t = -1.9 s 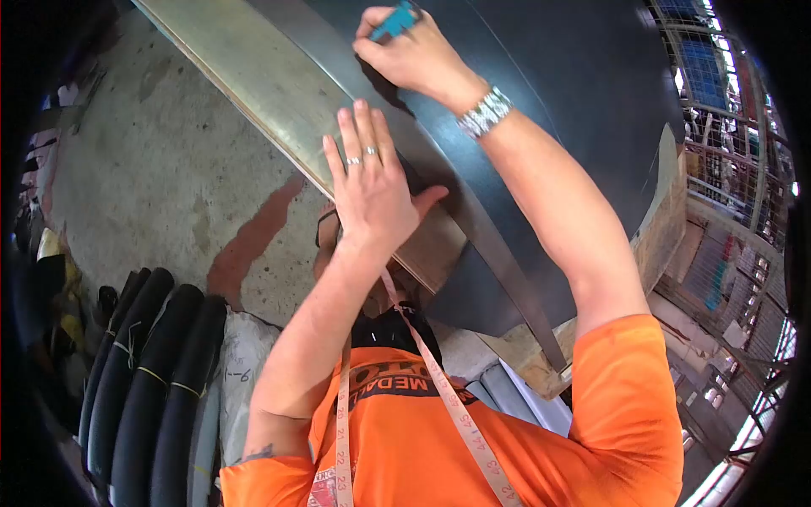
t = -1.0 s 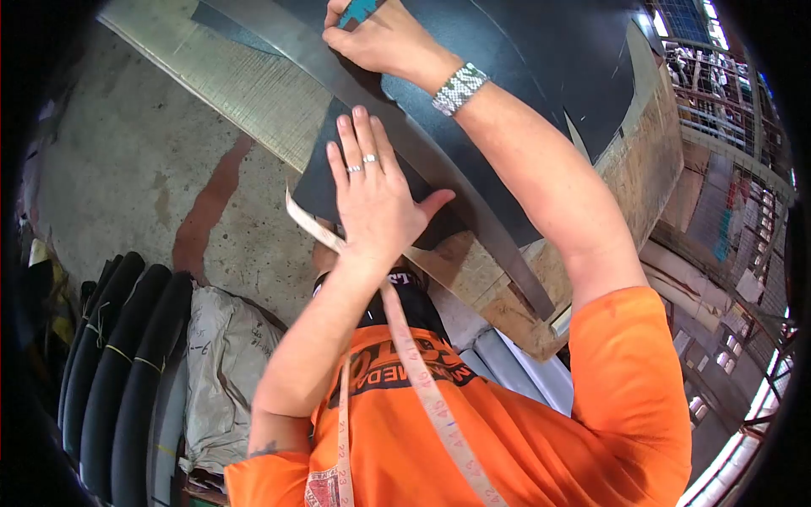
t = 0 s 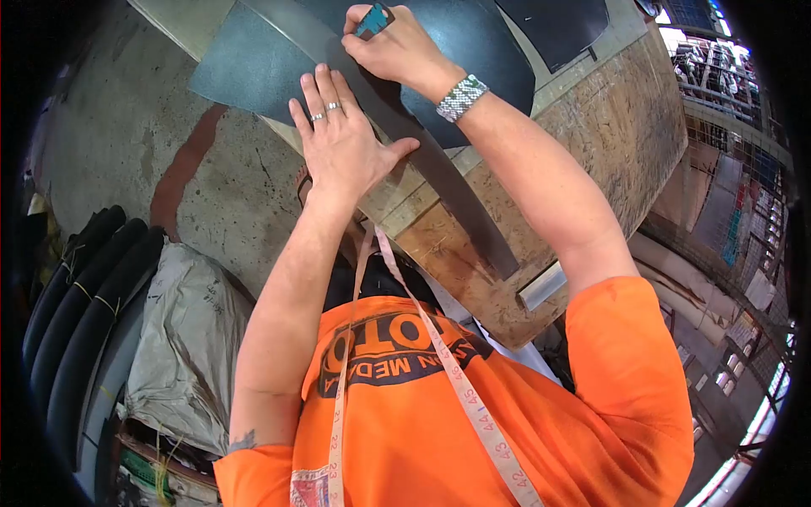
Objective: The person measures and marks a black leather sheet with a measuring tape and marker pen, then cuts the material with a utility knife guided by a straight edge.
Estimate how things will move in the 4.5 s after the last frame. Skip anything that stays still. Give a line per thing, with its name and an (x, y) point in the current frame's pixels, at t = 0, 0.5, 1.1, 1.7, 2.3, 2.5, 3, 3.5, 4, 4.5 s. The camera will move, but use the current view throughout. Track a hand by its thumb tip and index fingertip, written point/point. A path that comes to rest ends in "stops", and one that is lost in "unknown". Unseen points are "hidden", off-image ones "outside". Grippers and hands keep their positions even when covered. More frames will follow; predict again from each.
teal utility knife: (373, 22) (486, 172) (565, 215) (599, 5) hidden hidden hidden hidden hidden hidden
right hand: (353, 29)/(353, 29) (452, 151)/(460, 149) (544, 197)/(546, 207) outside unknown

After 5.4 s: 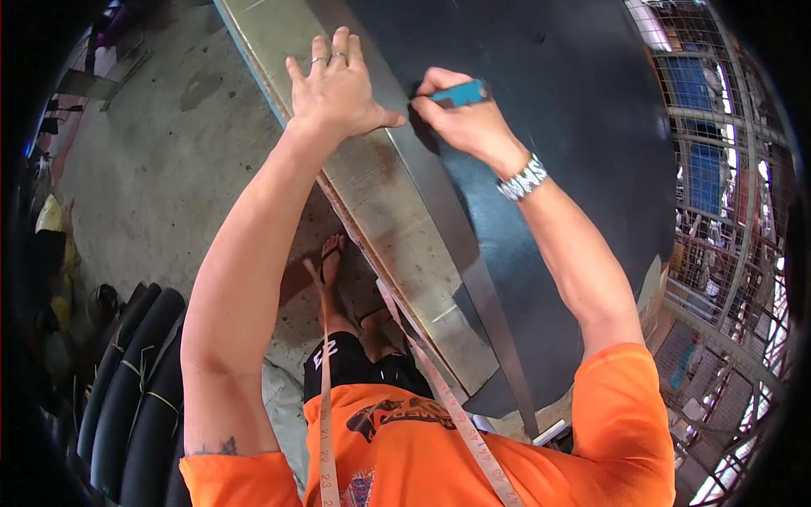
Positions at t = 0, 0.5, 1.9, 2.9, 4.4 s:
teal utility knife: (456, 95) (433, 81) (510, 240) (533, 332) (549, 425)
left hand: (394, 118)/(350, 33) (452, 224)/(415, 146) (490, 319)/(476, 278) (513, 380)/(508, 361) (520, 401)/(517, 397)
right hand: (417, 95)/(420, 93) (427, 90)/(426, 90) (500, 267)/(502, 262) (529, 352)/(526, 346) (542, 425)/(544, 424)

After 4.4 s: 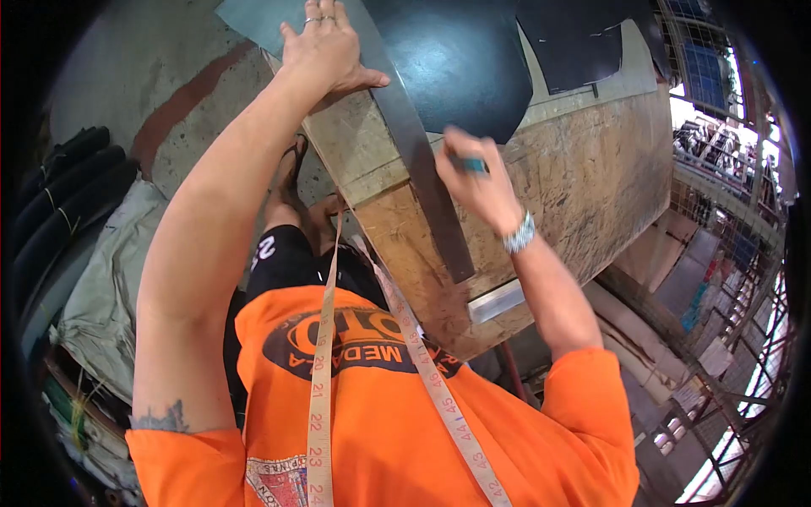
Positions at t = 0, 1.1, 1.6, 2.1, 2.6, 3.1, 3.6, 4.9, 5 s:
teal utility knife: (470, 164) (522, 184) (522, 184) (522, 184) (522, 184) hidden hidden (512, 240) (513, 243)
long metal straight edge: (393, 101) outside hidden hidden hidden outside (507, 53) stops
large black leather sheet: (475, 44) (475, 44) outside outside outside outside outside outside outside
left hand: (370, 70)/(329, 2) outside outside unknown
right hand: (447, 155)/(453, 154) (417, 185)/(455, 184) unknown

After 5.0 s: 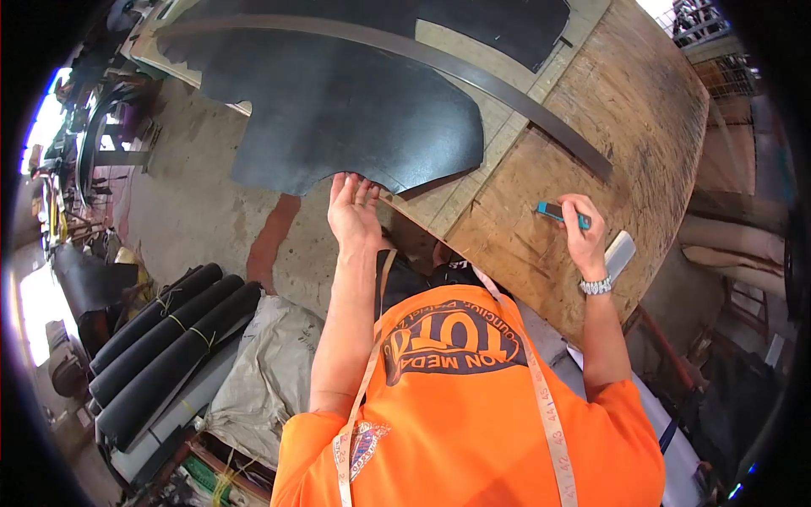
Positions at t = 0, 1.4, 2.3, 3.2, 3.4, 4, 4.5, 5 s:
teal utility knife: (561, 214) (473, 206) (439, 207) (438, 210) (436, 209) (440, 211) (422, 202) (425, 200)
large black leather sheet: (355, 82) (378, 116) (375, 122) (376, 123) (377, 123) (382, 125) (374, 124) (368, 117)
left hand: (347, 179)/(345, 171) (393, 186)/(406, 197) (390, 186)/(401, 198) (391, 187)/(402, 199) (391, 188)/(401, 199) (391, 188)/(400, 200) (388, 189)/(397, 200) (381, 188)/(392, 201)
right hand: (569, 202)/(561, 204) (472, 209)/(470, 203) (439, 212)/(433, 197) (437, 216)/(433, 201) (435, 215)/(431, 201) (437, 213)/(432, 200) (421, 204)/(416, 192) (424, 206)/(420, 189)

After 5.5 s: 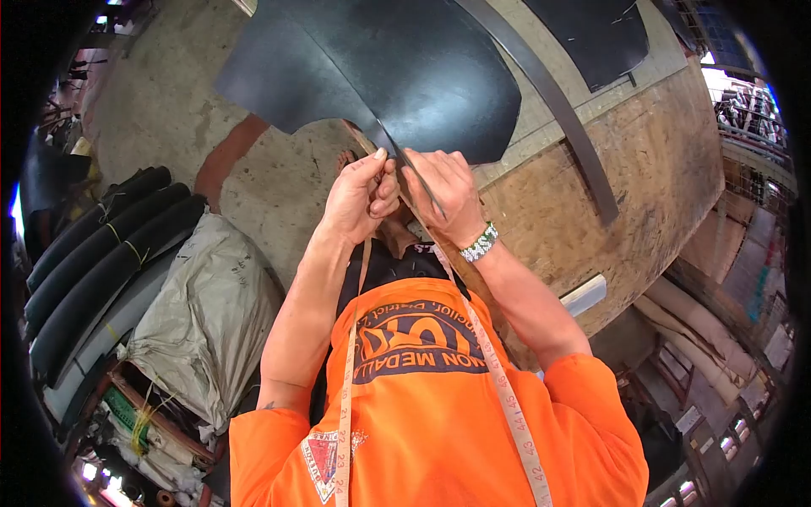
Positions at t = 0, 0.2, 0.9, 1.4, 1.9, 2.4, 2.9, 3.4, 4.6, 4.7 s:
teal utility knife: (413, 172) (410, 171) (434, 182) (409, 163) (394, 142) (355, 87) (304, 27) outside hidden hidden
large black leather sheet: (405, 57) (408, 52) (400, 29) (398, 34) (400, 25) outside outside stops
black leather offcut strip: hidden hidden hidden hidden hidden (271, 52) (214, 12) hidden hidden hidden
left hand: (378, 148)/(387, 169) (372, 147)/(382, 169) (377, 136)/(364, 128) (378, 148)/(374, 138) (370, 138)/(365, 129) (333, 122)/(324, 110) (249, 99)/(223, 74) unknown
right hand: (410, 171)/(412, 153) (402, 162)/(404, 142) (422, 177)/(424, 157) (403, 162)/(403, 141) (387, 134)/(385, 111) (347, 83)/(348, 66) (296, 24)/(299, 15) outside unknown

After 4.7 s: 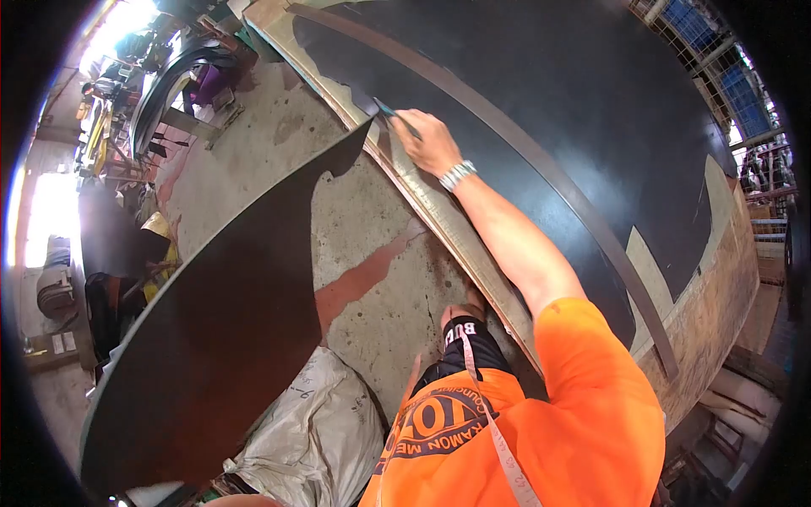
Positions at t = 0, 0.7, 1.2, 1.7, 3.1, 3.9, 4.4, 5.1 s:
teal utility knife: hidden (436, 115) (409, 124) (395, 120) (361, 86) (326, 49) (309, 33) outside
black leather offcut strip: hidden (378, 189) (372, 176) (370, 158) (327, 94) (268, 62) (214, 61) (150, 186)

